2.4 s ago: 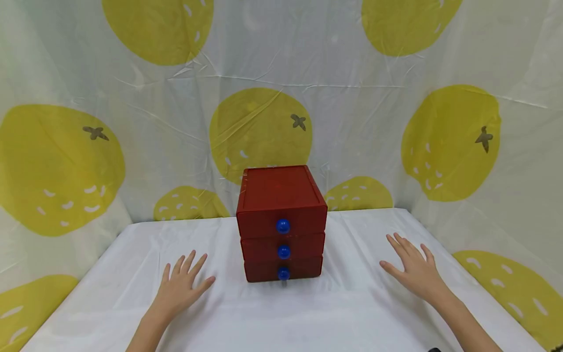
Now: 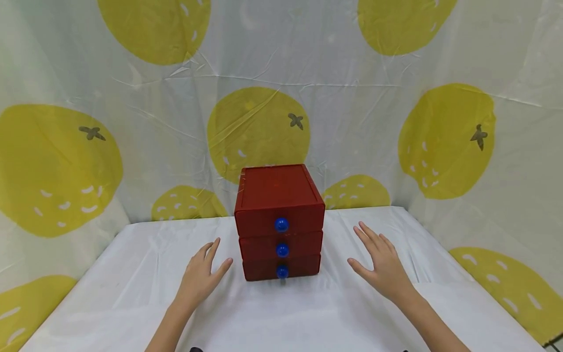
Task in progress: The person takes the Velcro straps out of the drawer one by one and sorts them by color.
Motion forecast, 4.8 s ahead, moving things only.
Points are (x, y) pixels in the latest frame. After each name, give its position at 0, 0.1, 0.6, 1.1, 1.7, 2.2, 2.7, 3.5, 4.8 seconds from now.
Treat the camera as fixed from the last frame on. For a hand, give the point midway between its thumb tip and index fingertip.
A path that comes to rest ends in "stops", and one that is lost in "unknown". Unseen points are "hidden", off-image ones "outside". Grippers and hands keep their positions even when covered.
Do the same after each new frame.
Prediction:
left hand: (230, 251) (230, 250) (234, 248) (237, 245) (241, 242) (244, 240) (247, 238) (245, 231) (236, 209)
right hand: (358, 245) (356, 246) (347, 245) (337, 242) (332, 241) (323, 240) (313, 236) (299, 236) (286, 235)

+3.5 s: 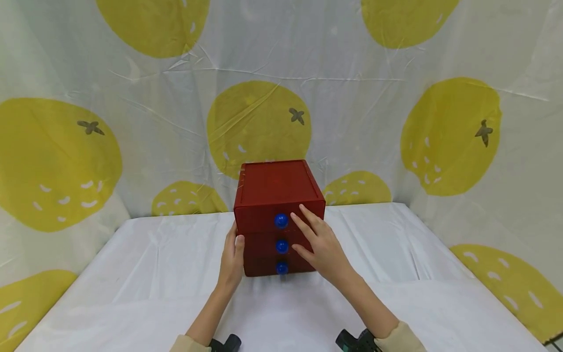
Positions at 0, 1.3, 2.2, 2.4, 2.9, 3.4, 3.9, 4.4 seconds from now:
red plastic drawer with blue knob: (281, 217) (281, 217) (281, 217) (281, 218) (281, 218) (281, 221) (283, 227) (284, 233)
left hand: (245, 227) (235, 206) (243, 199) stops
right hand: (299, 233) (285, 232) (281, 230) (281, 229) (281, 229) (282, 234) (283, 241) (283, 246)

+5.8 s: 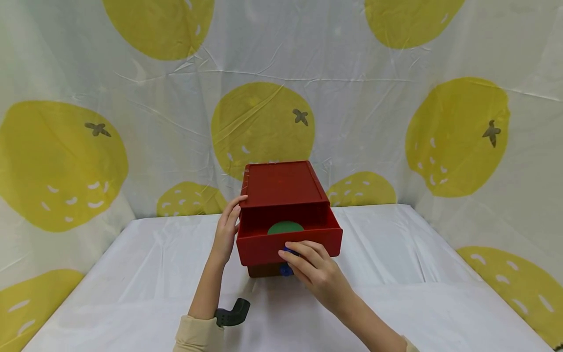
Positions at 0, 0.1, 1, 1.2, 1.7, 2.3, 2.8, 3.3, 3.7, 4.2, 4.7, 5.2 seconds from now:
red plastic drawer with blue knob: (289, 242) (288, 243) (290, 253) stops
green Velcro strap roll: (286, 229) (286, 229) (286, 229) (286, 229) (286, 229) (286, 229) (286, 229) (286, 229) (286, 229) (286, 229) (285, 240) (284, 239)
right hand: (290, 262) (291, 263) (293, 278) (293, 280) (298, 274) (299, 244) (299, 231) (295, 229) (293, 233) (291, 242) (289, 252) (288, 253)

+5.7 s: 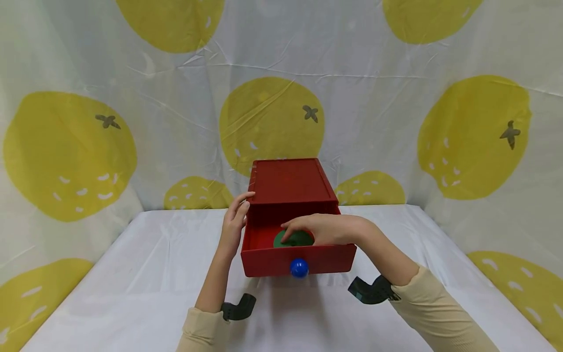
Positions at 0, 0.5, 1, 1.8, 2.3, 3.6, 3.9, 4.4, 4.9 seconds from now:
green Velcro strap roll: (294, 241) (293, 239) (295, 228) (316, 211) (343, 201) (387, 222) (388, 230) (390, 238) (393, 246)
right hand: (294, 253) (294, 249) (298, 235) (321, 214) (346, 204) (390, 224) (390, 232) (390, 239) (394, 244)

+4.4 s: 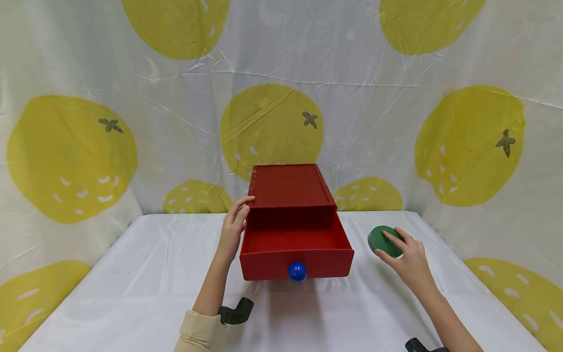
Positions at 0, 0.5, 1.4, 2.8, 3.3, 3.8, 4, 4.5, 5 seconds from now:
green Velcro strap roll: (387, 242) (391, 249) (396, 258) stops
right hand: (388, 244) (392, 250) (398, 258) (386, 242) (382, 232) (365, 241) (362, 245) (349, 263) (342, 265)

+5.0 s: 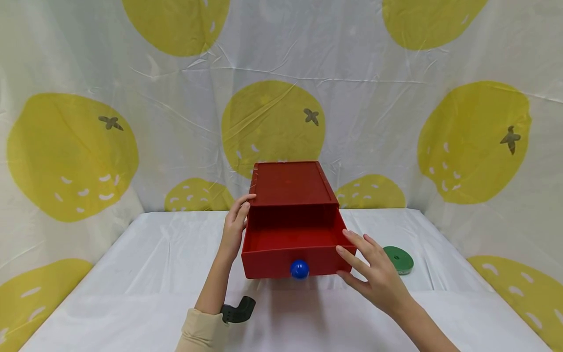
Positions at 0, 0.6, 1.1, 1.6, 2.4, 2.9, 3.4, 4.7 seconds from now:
red plastic drawer with blue knob: (298, 252) (297, 248) (295, 241) (294, 230) (293, 219) stops
right hand: (345, 263) (341, 255) (337, 245) (332, 230) (329, 218) (326, 224) (316, 248) (295, 256)

